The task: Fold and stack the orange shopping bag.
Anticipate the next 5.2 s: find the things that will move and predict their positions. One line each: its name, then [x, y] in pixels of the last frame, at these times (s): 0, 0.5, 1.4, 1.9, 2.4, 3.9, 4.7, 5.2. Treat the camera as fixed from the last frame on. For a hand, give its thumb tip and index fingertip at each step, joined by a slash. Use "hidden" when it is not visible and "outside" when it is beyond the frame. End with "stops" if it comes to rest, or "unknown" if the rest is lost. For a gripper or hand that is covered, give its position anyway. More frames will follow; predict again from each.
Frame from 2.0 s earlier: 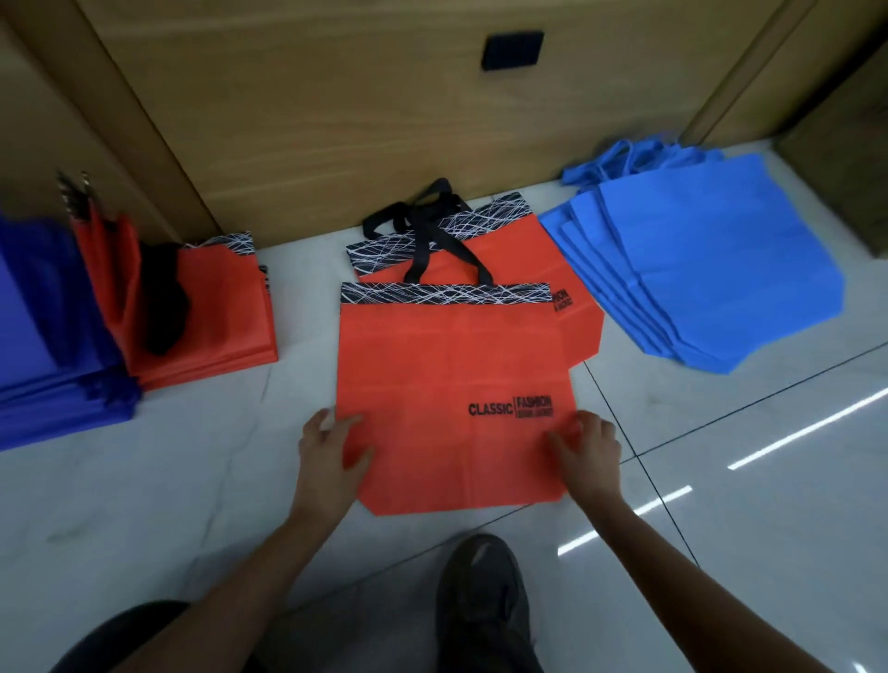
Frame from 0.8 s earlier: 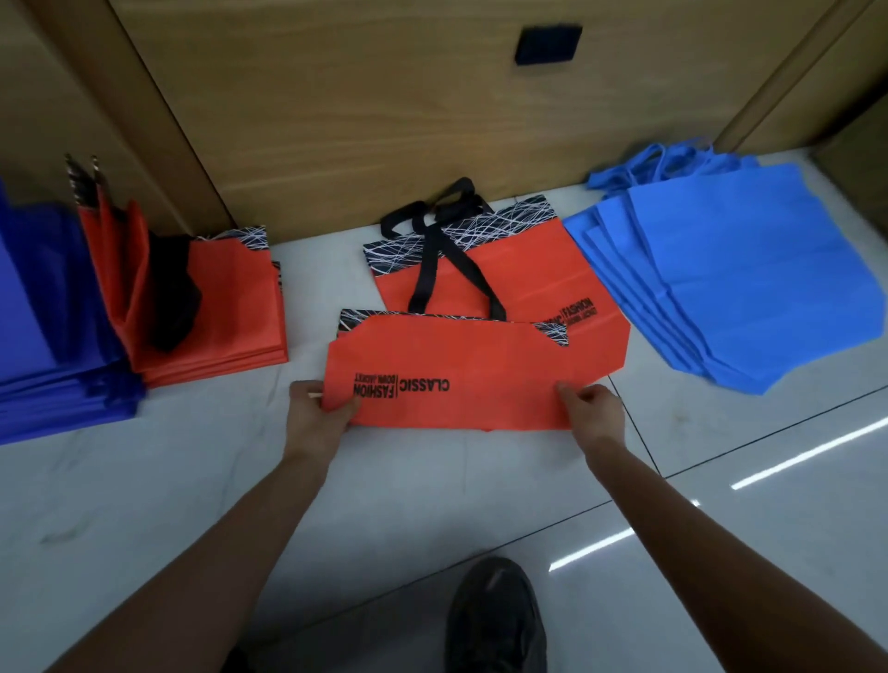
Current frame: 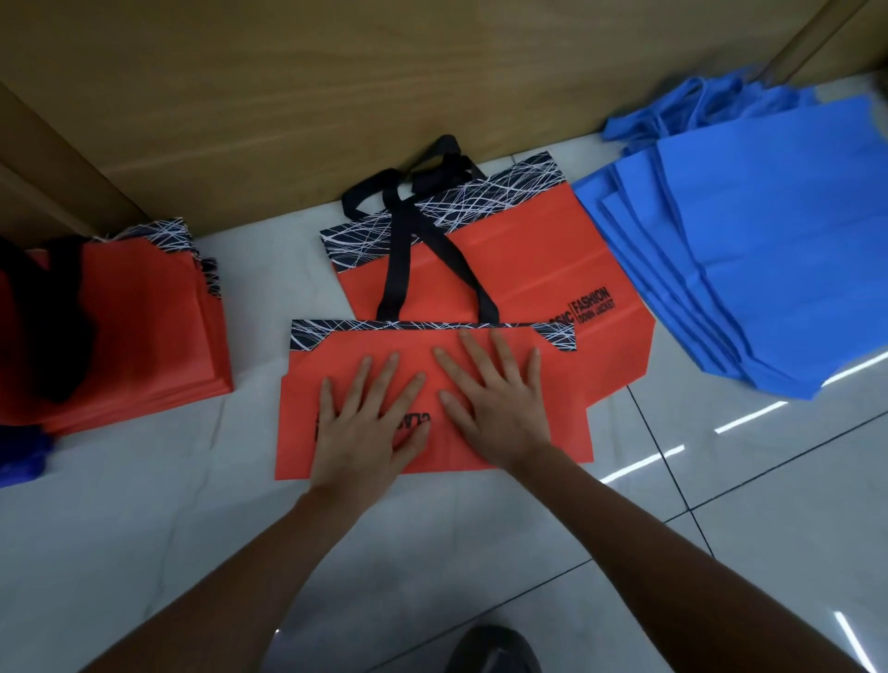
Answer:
orange shopping bag with black handles: [434, 395] [439, 398] [448, 388] [451, 387] [497, 370] [453, 370] [456, 376] [430, 417]
left hand: [423, 423]/[416, 379] [407, 398]/[385, 350] [367, 366]/[361, 335] [368, 389]/[341, 409] [361, 398]/[359, 379] [435, 370]/[408, 336] [446, 402]/[416, 362] [383, 390]/[377, 371]
right hand: [445, 392]/[444, 350] [500, 392]/[504, 350] [480, 361]/[449, 330] [485, 464]/[486, 406] [519, 409]/[534, 453] [470, 357]/[464, 322] [492, 388]/[492, 348] [477, 388]/[484, 352]

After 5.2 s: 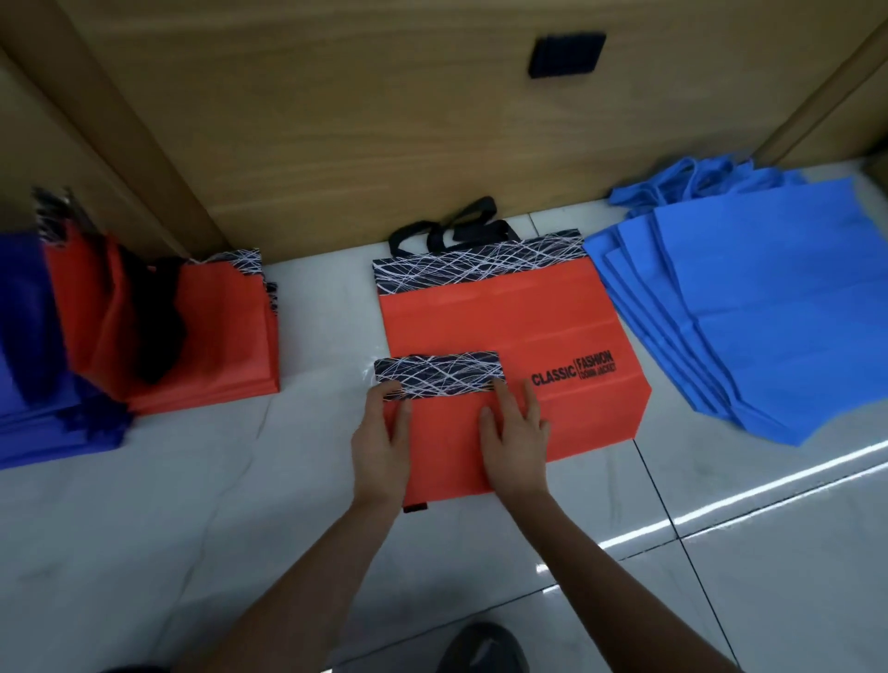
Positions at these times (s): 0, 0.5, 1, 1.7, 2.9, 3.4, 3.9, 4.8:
orange shopping bag with black handles: [444, 423] [295, 400] [283, 265] [198, 325] [176, 316] stops
orange shopping bag with black handles: [506, 340] [506, 340] [506, 340] [506, 340] [506, 340] [504, 352] [483, 351] [486, 412]
left hand: [406, 398]/[402, 382] [228, 380]/[223, 349] [168, 372]/[181, 340] [205, 365]/[188, 358] [275, 336]/[245, 301] [478, 498]/[476, 425] [429, 430]/[425, 437] [371, 401]/[352, 414]
right hand: [486, 405]/[495, 377] [360, 378]/[375, 355] [339, 277]/[335, 257] [214, 319]/[207, 296] [373, 367]/[386, 332] [551, 437]/[581, 400] [621, 429]/[616, 392] [599, 426]/[606, 438]

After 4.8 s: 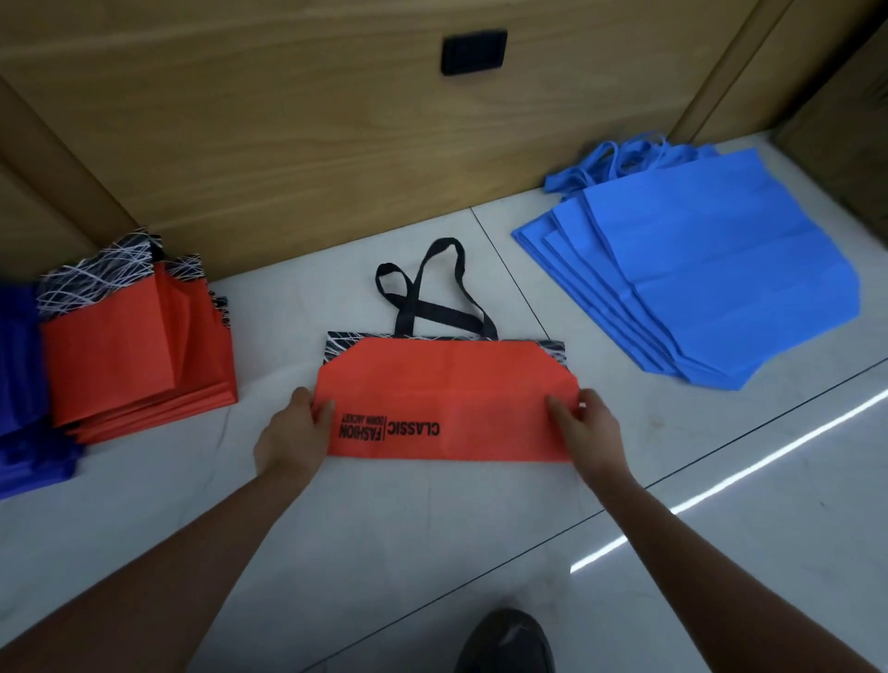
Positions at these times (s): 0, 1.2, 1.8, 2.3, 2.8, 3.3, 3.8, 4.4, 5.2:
orange shopping bag with black handles: [447, 397] [437, 421] [443, 427] [447, 417] [440, 394] [429, 410] [428, 406] [420, 410] [427, 357]
left hand: [331, 399]/[313, 415] [411, 417]/[394, 380] [410, 404]/[394, 382] [403, 401]/[395, 379] [387, 407]/[379, 376] [379, 391]/[388, 370] [392, 430]/[394, 412] [337, 452]/[386, 405] [380, 369]/[347, 361]
right hand: [552, 394]/[562, 405] [475, 422]/[482, 382] [464, 314]/[469, 314] [475, 257]/[479, 233] [500, 454]/[476, 400] [493, 443]/[479, 408] [512, 463]/[453, 420] [476, 469]/[454, 415] [474, 371]/[481, 379]

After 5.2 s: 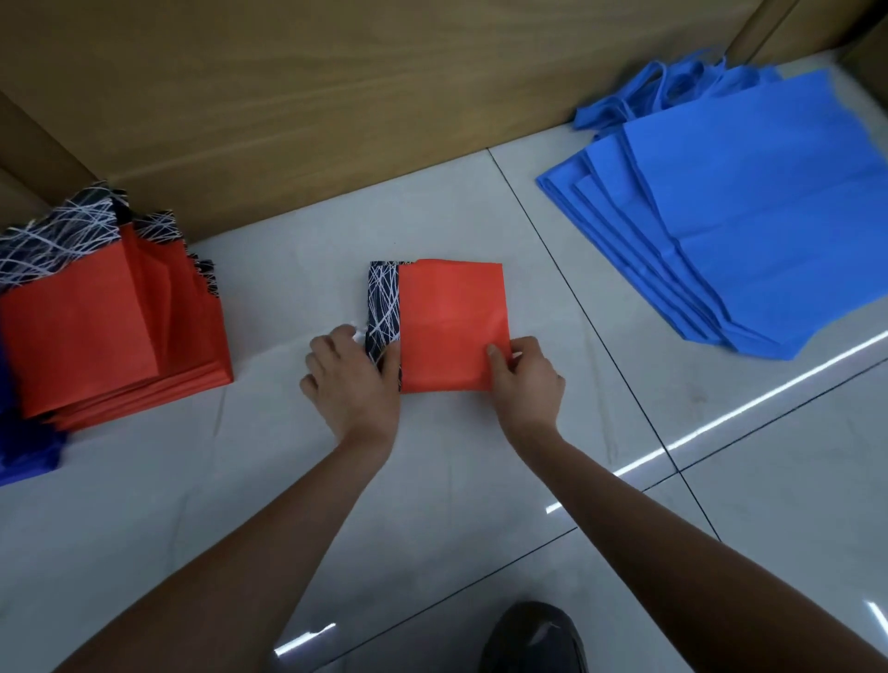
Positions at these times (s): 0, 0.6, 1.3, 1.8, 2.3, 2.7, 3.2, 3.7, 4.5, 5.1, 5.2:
orange shopping bag with black handles: [441, 326] [441, 329] [457, 342] [437, 364] [428, 372] [429, 369] [426, 357] [254, 306] [148, 313] [102, 300] [102, 300]
left hand: [391, 343]/[353, 335] [433, 324]/[429, 302] [418, 321]/[387, 297] [411, 349]/[388, 315] [412, 355]/[395, 320] [412, 347]/[400, 307] [402, 362]/[404, 339] [149, 334]/[127, 310] [137, 393]/[98, 335] [297, 418]/[298, 362] [375, 421]/[382, 375]
right hand: [497, 344]/[504, 351] [452, 328]/[458, 288] [480, 303]/[504, 304] [473, 329]/[496, 318] [446, 358]/[452, 317] [453, 372]/[455, 333] [453, 365]/[451, 322] [295, 276]/[296, 276] [157, 305]/[171, 243] [419, 343]/[415, 311] [501, 355]/[494, 322]

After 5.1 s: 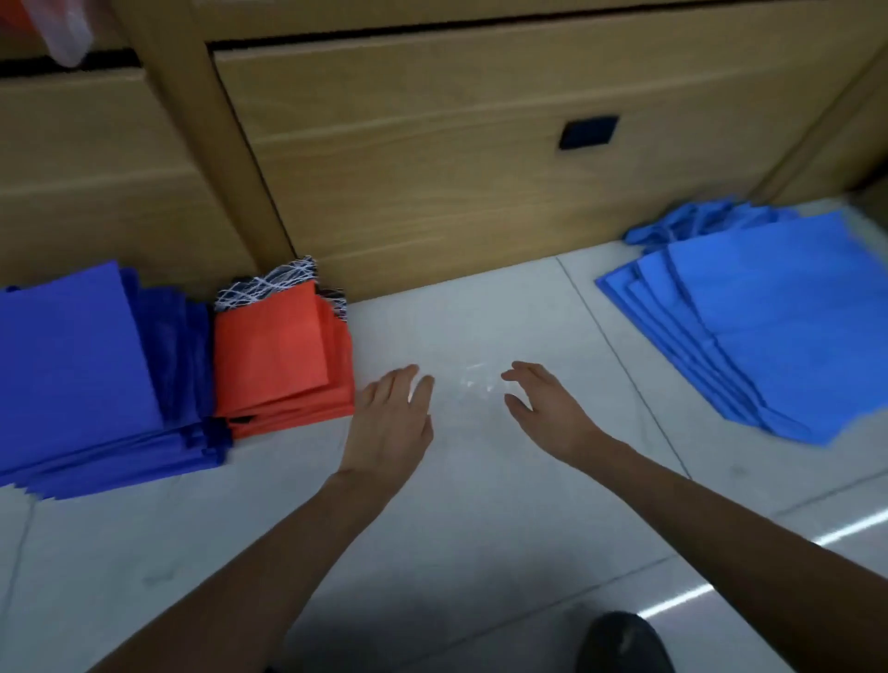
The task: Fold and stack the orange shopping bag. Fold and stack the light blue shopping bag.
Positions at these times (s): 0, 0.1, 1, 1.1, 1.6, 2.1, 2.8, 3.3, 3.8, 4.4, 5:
light blue shopping bag: [791, 312] [791, 312] [827, 322] [811, 345] [658, 417] [663, 422] [628, 378] [606, 382] [588, 391] [576, 403] [589, 395]
pile of light blue shopping bags: [673, 326] [673, 326] [658, 311] [638, 314] [498, 363] [596, 481] stops
left hand: [413, 442]/[419, 399] [470, 452]/[477, 416] [630, 430]/[609, 401] [617, 424]/[598, 407] [470, 449]/[471, 407] [543, 535]/[533, 472] [487, 352]/[485, 354] [484, 378]/[465, 390] [554, 389]/[539, 362] [540, 399]/[522, 369] [545, 398]/[528, 362]
right hand: [508, 394]/[503, 371] [570, 410]/[563, 385] [736, 453]/[738, 414] [707, 417]/[705, 399] [522, 499]/[521, 458] [632, 513]/[618, 502] [750, 453]/[749, 468] [724, 383]/[747, 416] [584, 407]/[581, 380] [587, 342]/[607, 336] [630, 335]/[631, 313]

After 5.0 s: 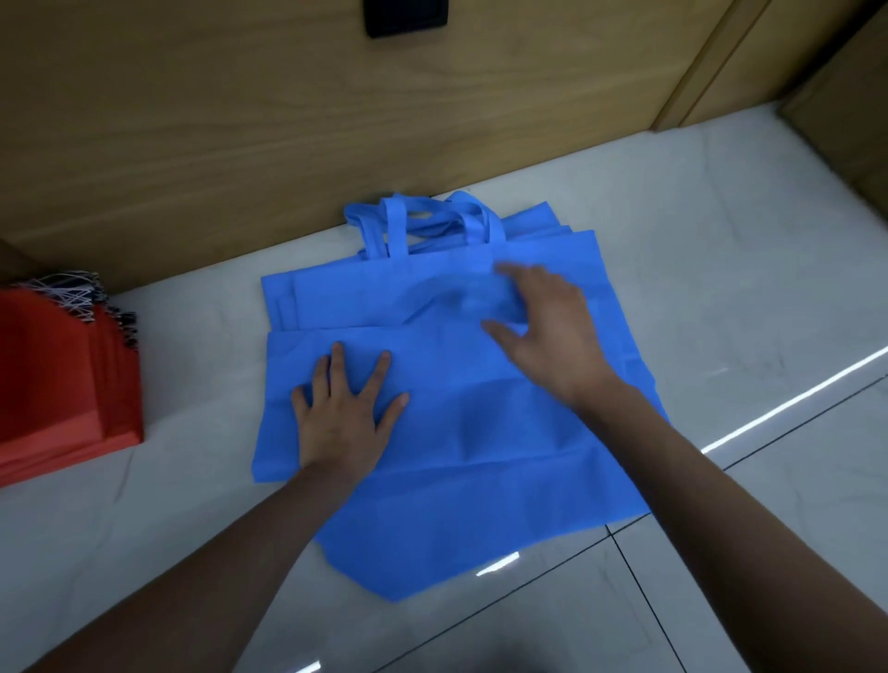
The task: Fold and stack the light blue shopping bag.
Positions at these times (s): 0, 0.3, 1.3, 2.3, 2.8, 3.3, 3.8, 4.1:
light blue shopping bag: [437, 395] [441, 393] [427, 430] [453, 359] [449, 385] [442, 384] [449, 371] [429, 377]
left hand: [402, 393]/[384, 346] [369, 372]/[356, 342] [380, 409]/[383, 413] [386, 345]/[376, 331] [428, 369]/[404, 339] [436, 409]/[408, 371] [411, 405]/[392, 377] [382, 404]/[350, 356]
right hand: [487, 311]/[493, 279] [476, 480]/[462, 431] [487, 475]/[466, 426] [489, 366]/[517, 322] [470, 372]/[485, 338] [483, 380]/[492, 345] [497, 385]/[510, 352] [480, 394]/[507, 357]

